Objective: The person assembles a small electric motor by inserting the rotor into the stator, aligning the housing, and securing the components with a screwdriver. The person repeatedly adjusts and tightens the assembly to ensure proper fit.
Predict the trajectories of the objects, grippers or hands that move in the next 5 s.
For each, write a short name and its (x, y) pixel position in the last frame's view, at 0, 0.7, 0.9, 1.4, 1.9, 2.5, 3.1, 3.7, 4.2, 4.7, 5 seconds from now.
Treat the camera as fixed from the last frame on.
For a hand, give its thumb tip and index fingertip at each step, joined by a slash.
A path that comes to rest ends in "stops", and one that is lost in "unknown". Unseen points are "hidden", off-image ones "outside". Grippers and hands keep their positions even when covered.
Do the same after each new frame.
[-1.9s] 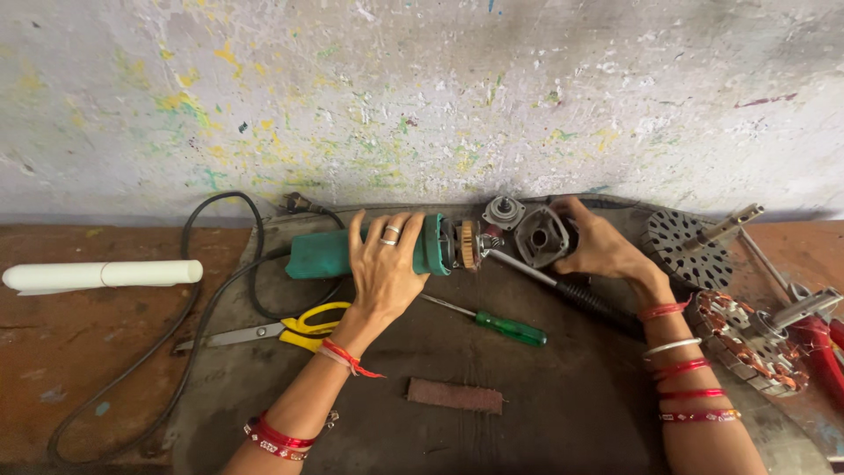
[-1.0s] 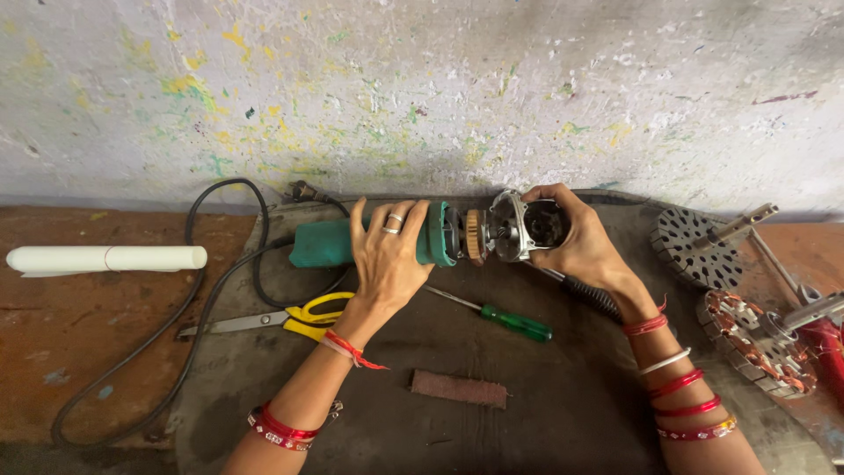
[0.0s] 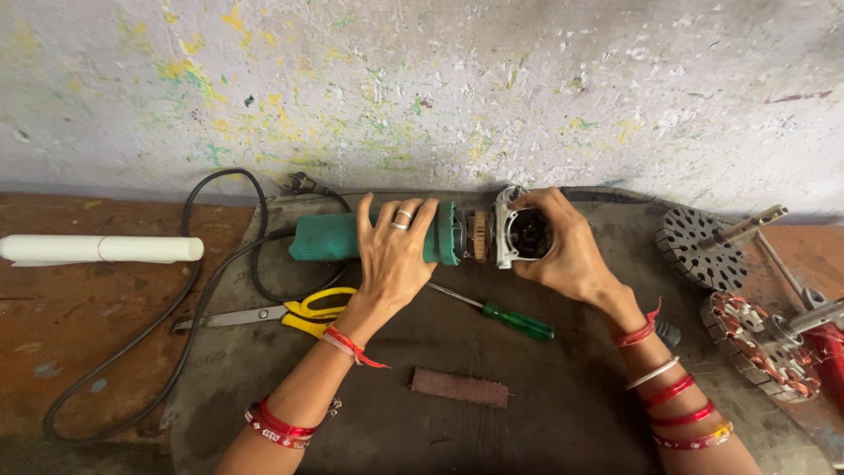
silver gear housing: (525, 231) (514, 245) stops

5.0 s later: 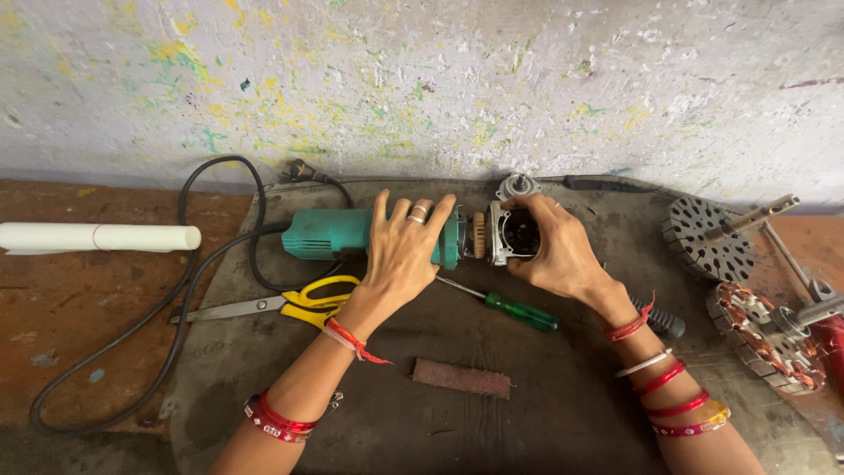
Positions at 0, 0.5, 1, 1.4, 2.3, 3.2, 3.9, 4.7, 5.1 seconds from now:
silver gear housing: (517, 234) (520, 235) (521, 236) (519, 237) (515, 235) (515, 238) (522, 222) (524, 256) (525, 253)
left hand: (431, 257)/(449, 194) (428, 255)/(443, 193) (426, 250)/(466, 204) (426, 240)/(458, 203) (428, 245)/(462, 210) (426, 244)/(460, 209) (433, 243)/(462, 186) (428, 248)/(463, 186) (432, 257)/(465, 190)
right hand: (515, 260)/(511, 200) (509, 272)/(506, 209) (503, 279)/(508, 205) (501, 279)/(500, 202) (495, 280)/(494, 204) (497, 280)/(496, 202) (497, 267)/(528, 165) (532, 298)/(516, 189) (587, 186)/(580, 182)

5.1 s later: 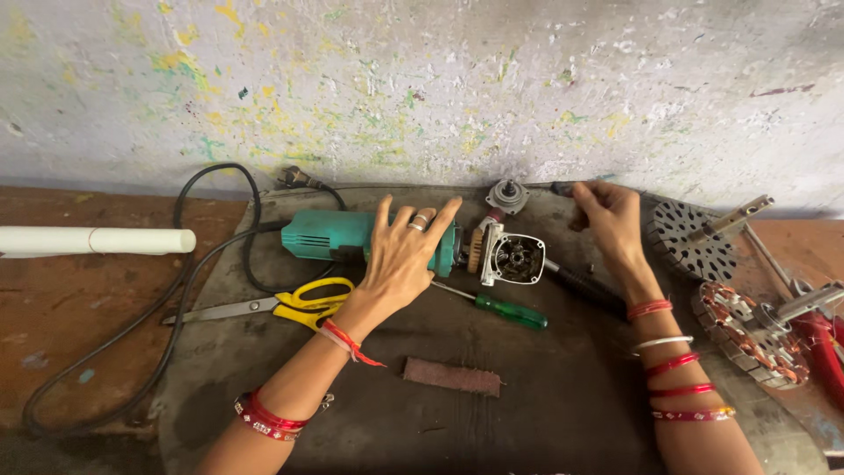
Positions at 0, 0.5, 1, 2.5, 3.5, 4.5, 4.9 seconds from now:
silver gear housing: (514, 257) (514, 257) (511, 253) (585, 222) (591, 233) stops
motor rotor with fan: (475, 251) (475, 251) (478, 250) (482, 225) (475, 228) stops
black plastic baffle ring: hidden hidden (463, 247) (457, 225) (461, 229) stops
left hand: (425, 262)/(455, 195) (432, 266)/(458, 195) (436, 271)/(447, 207) (434, 251)/(454, 202) (435, 248)/(465, 194) (436, 250)/(430, 192) (438, 252)/(437, 196)
right hand: (574, 190)/(567, 187) (538, 214)/(536, 192) (499, 297)/(499, 215) (547, 233)/(575, 170) (490, 239)/(488, 210) (495, 246)/(494, 213) (485, 261)/(491, 208)

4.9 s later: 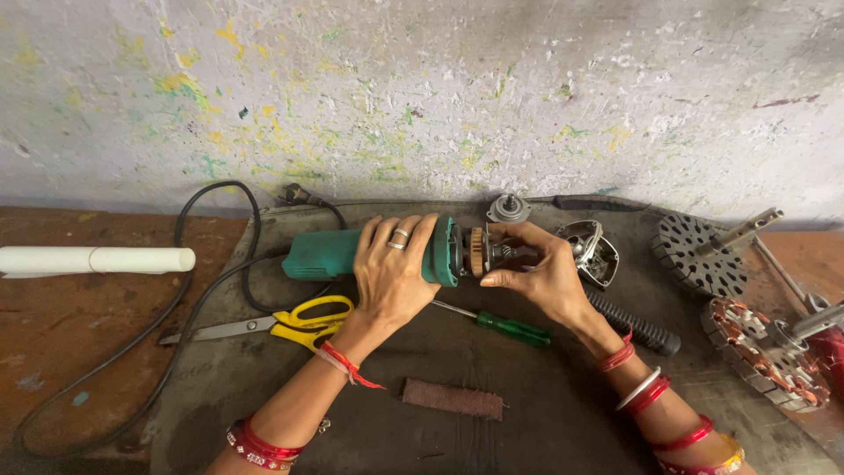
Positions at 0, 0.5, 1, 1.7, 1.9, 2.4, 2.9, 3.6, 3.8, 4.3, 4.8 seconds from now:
right hand: (483, 282)/(489, 228) (480, 284)/(488, 229) (499, 259)/(500, 236) (495, 268)/(500, 254) (494, 270)/(500, 253) (492, 277)/(491, 240) (477, 293)/(488, 224) (482, 291)/(489, 229) (489, 291)/(492, 229) (497, 275)/(494, 233) (487, 289)/(490, 229)

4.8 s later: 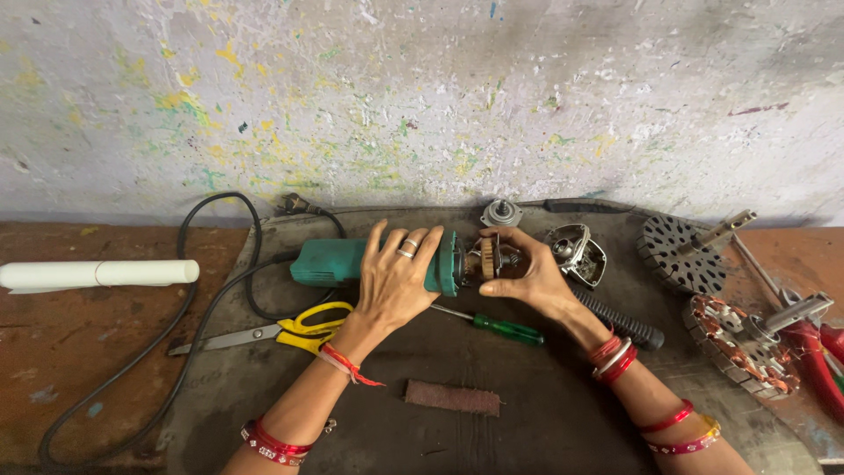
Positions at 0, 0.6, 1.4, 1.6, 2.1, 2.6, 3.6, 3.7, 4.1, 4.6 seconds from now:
green angle grinder body: (373, 263) (370, 262) (348, 245) (353, 249) (356, 253) stops
motor rotor with fan: (483, 259) (491, 256) (501, 252) (507, 247) (504, 241) (492, 252) (506, 263) (503, 257) (496, 248) (492, 251)
black plastic baffle ring: (462, 263) (493, 260) (520, 251) (525, 250) (525, 245) (510, 252) (511, 260) (512, 256) (507, 250) (499, 258)
left hand: (436, 289)/(438, 228) (430, 284)/(429, 225) (415, 251)/(398, 200) (418, 273)/(414, 212) (417, 285)/(421, 222) (452, 286)/(440, 212) (495, 293)/(488, 212) (495, 290)/(485, 211) (500, 286)/(487, 217) (492, 286)/(487, 221)
right hand: (481, 291)/(483, 234) (510, 247)/(509, 226) (543, 236)/(531, 229) (548, 232)/(543, 228) (549, 232)/(550, 234) (532, 238)/(523, 227) (533, 249)/(525, 225) (535, 246)/(528, 223) (529, 243)/(521, 221) (520, 251)/(513, 225)

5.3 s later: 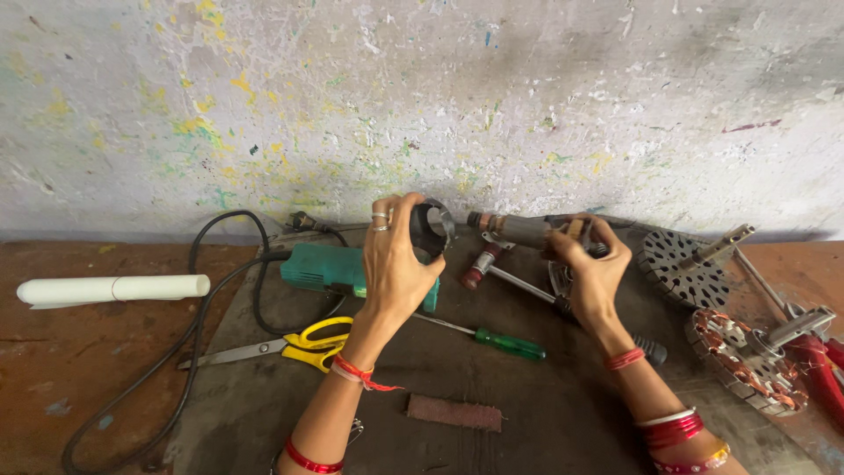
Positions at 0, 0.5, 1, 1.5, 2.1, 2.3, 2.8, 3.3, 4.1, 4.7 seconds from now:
green angle grinder body: (360, 272) (360, 272) (360, 272) (363, 273) (400, 266) (402, 263) (401, 266) (399, 271) (424, 286) (433, 287)
motor rotor with fan: (529, 232) (517, 244) (503, 257) (486, 273) (486, 273) (486, 273) (486, 273) (486, 273) hidden hidden
black plastic baffle ring: (431, 228) (472, 252) (492, 265) (524, 246) (518, 260) (507, 266) (478, 268) (463, 271) (483, 295) (495, 293)
left hand: (441, 257)/(421, 199) (475, 282)/(461, 206) (481, 304)/(491, 224) (406, 297)/(423, 246) (452, 256)/(424, 231) (449, 254)/(418, 230) (457, 262)/(429, 236) (465, 276)/(438, 241) (482, 299)/(465, 258) (489, 290)/(477, 257)
right hand: (558, 237)/(562, 224) (487, 304)/(511, 225) (493, 294)/(509, 231) (553, 234)/(523, 216) (504, 289)/(542, 232) (497, 299)/(532, 236) (481, 281)/(493, 239) (446, 305)/(472, 239) (474, 291)/(469, 245) (488, 287)/(478, 261)

